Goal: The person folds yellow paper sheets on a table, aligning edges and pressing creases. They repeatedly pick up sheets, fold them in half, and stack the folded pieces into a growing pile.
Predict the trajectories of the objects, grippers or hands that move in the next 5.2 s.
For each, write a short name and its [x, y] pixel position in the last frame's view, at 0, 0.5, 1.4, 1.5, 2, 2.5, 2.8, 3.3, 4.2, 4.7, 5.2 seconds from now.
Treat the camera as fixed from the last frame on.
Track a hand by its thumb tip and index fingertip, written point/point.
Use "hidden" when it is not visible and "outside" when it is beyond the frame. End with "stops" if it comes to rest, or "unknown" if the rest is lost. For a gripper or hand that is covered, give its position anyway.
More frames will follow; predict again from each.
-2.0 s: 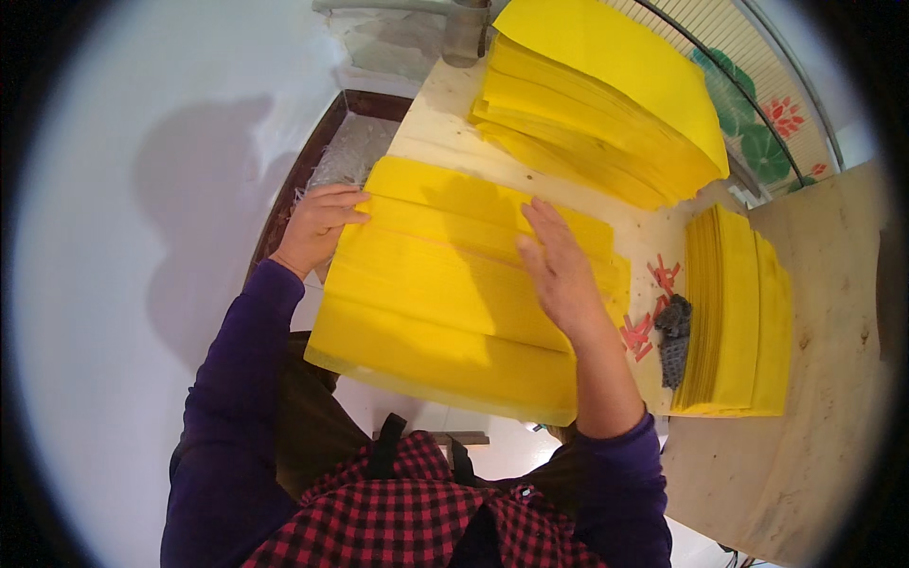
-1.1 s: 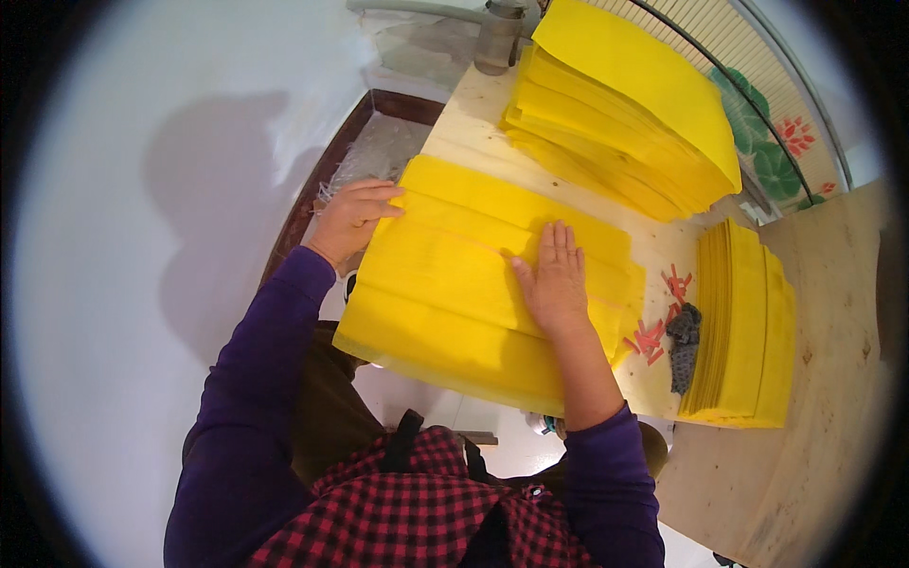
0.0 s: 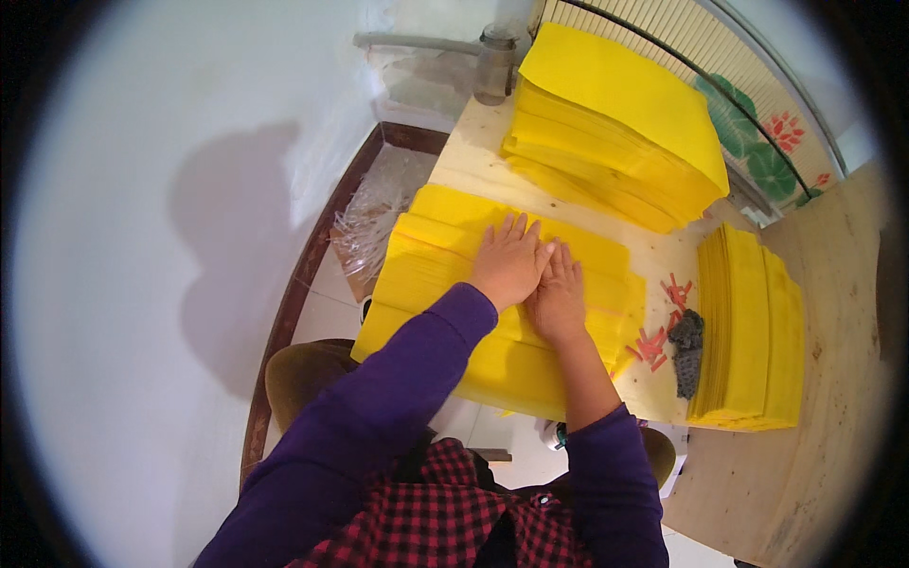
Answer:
folded yellow sheet bundle: [504, 267] [508, 268] [514, 273] [512, 271] [509, 271] [507, 276] [507, 272] [512, 272] [509, 272] [498, 270] [497, 237]
left hand: [547, 249]/[531, 223] [473, 253]/[444, 215] [465, 249]/[432, 213] [452, 245]/[419, 211] [537, 251]/[515, 211] [461, 244]/[436, 209] [412, 237]/[384, 207] [502, 270]/[489, 230] [412, 254]/[391, 223] [357, 232]/[341, 214] [335, 229]/[328, 194]

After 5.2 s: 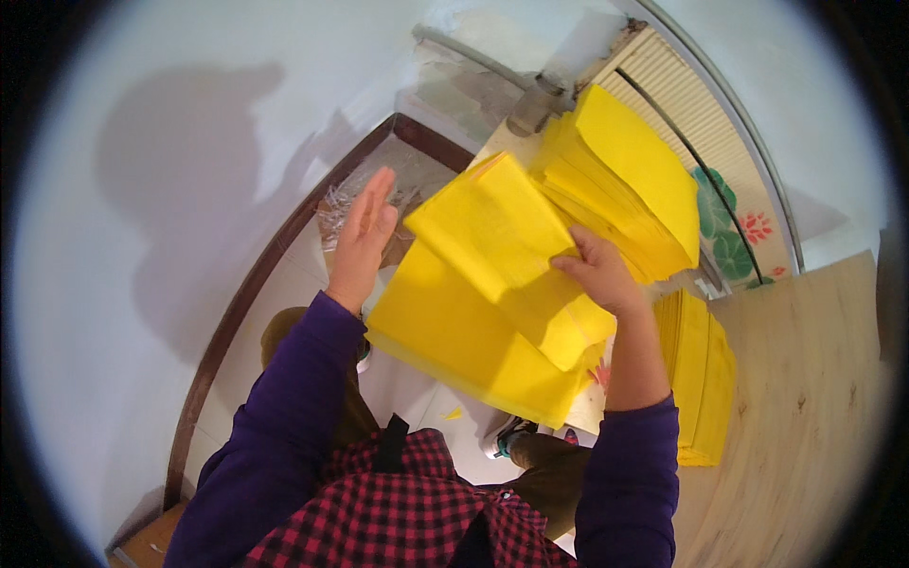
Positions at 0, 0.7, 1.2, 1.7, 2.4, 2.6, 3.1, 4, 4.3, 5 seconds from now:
folded yellow sheet bundle: [518, 256] [615, 237] [608, 270] [574, 329] [685, 362] [697, 362] [673, 373] stops
left hand: [395, 207]/[384, 171] [563, 276]/[562, 256] [602, 256]/[607, 242] [560, 306]/[575, 298] [684, 336]/[687, 332] [703, 328]/[705, 328] [672, 326]/[674, 315] [675, 330]/[678, 316] [669, 328]/[673, 315] [672, 330]/[680, 307]
right hand: [553, 261]/[554, 244] [581, 296]/[582, 278] [627, 307]/[618, 285] [572, 437]/[570, 417] [658, 456]/[659, 448] [683, 439]/[686, 431] [679, 431]/[689, 420] [679, 433]/[687, 422] stops

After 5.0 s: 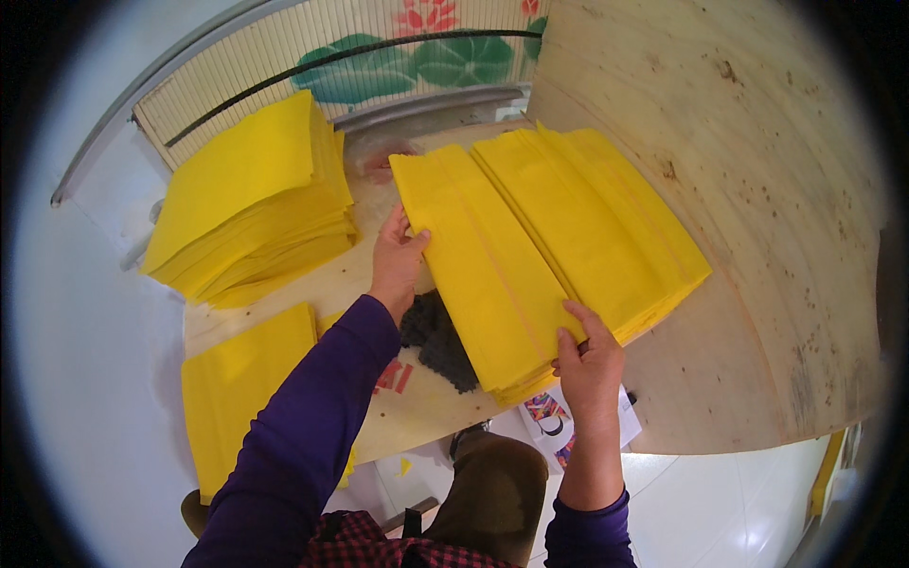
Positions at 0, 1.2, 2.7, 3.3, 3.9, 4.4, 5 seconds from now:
left hand: [429, 229]/[417, 195] [452, 254]/[446, 211] [438, 310]/[445, 266] [400, 340]/[421, 298] [227, 412]/[225, 388] [231, 416]/[228, 394] [210, 449]/[203, 425]
right hand: [562, 333]/[567, 309] [665, 276]/[672, 267] [637, 288]/[639, 271] [631, 287]/[639, 265] [550, 168]/[569, 152] [536, 184]/[549, 164] [550, 200]/[553, 168]

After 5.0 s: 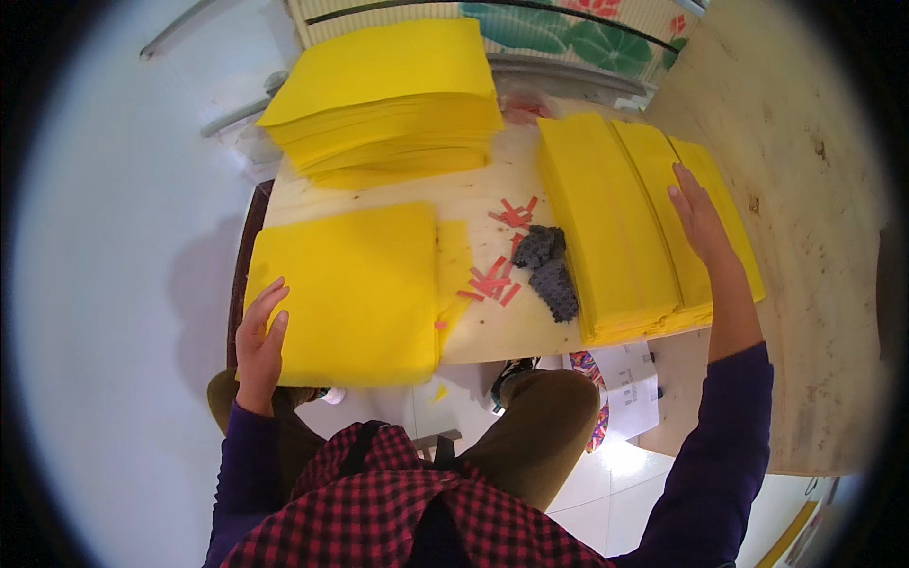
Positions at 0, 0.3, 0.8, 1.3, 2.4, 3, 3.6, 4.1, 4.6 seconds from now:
left hand: [282, 318]/[284, 290] [253, 343]/[251, 320] [227, 375]/[225, 356] [240, 374]/[235, 358] [255, 329]/[254, 311] [281, 309]/[280, 283] [273, 298]/[272, 278] [272, 295]/[273, 288] [267, 287]/[268, 280]
right hand: [671, 189]/[676, 166] [561, 267]/[569, 222] [480, 298]/[481, 267] [539, 262]/[541, 238] [469, 294]/[467, 271] [423, 291]/[419, 258] [430, 273]/[425, 251] [417, 279]/[418, 269] [425, 275]/[427, 266]

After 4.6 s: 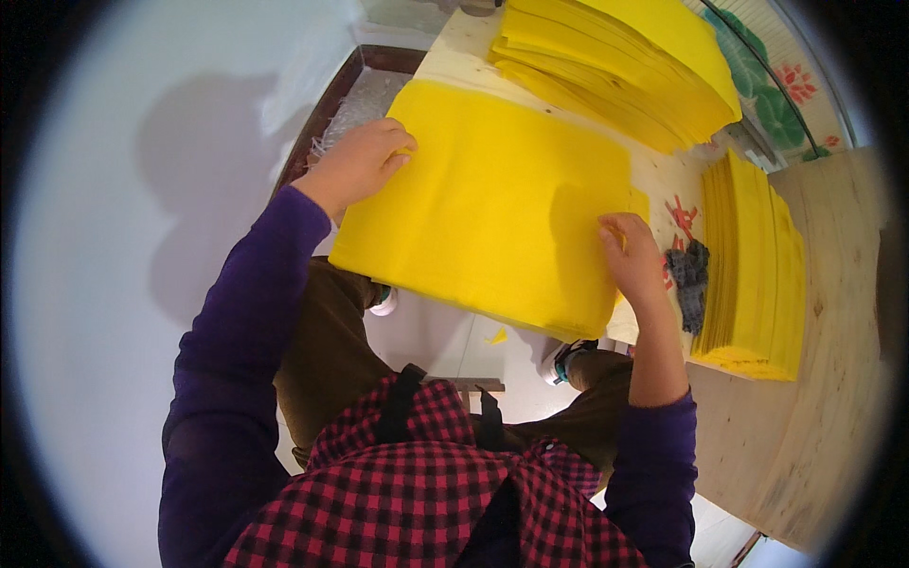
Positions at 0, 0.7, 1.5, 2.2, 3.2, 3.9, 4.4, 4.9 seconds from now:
left hand: [398, 161]/[403, 153] [395, 173]/[403, 167] [346, 135]/[361, 129] [386, 170]/[387, 164] [399, 173]/[397, 170] [394, 179]/[392, 175] [390, 177]/[389, 170] [383, 187]/[400, 171]
right hand: [605, 234]/[607, 224] [598, 241]/[598, 229] [636, 262]/[640, 243] [634, 256]/[628, 245] [601, 232]/[599, 219] [590, 245]/[588, 224] [600, 245]/[600, 222] [606, 300]/[608, 274]

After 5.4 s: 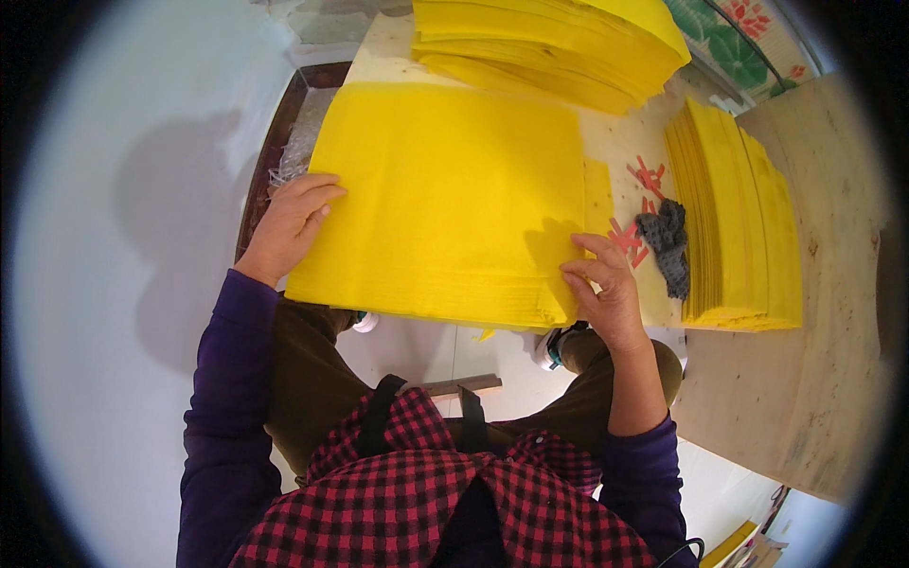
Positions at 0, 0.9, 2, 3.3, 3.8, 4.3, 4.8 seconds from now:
stack of flat yellow sheets: [447, 202] [450, 201] [477, 194] stops
left hand: [322, 208]/[336, 192] [321, 207]/[334, 191] [534, 286]/[537, 249] [516, 277]/[527, 234] [510, 271]/[525, 231] stops
right hand: [571, 280]/[568, 268] [585, 277]/[583, 264] [580, 294]/[560, 271] [584, 287]/[565, 265] [570, 283]/[552, 256] [560, 288]/[549, 257] [549, 304]/[542, 264]

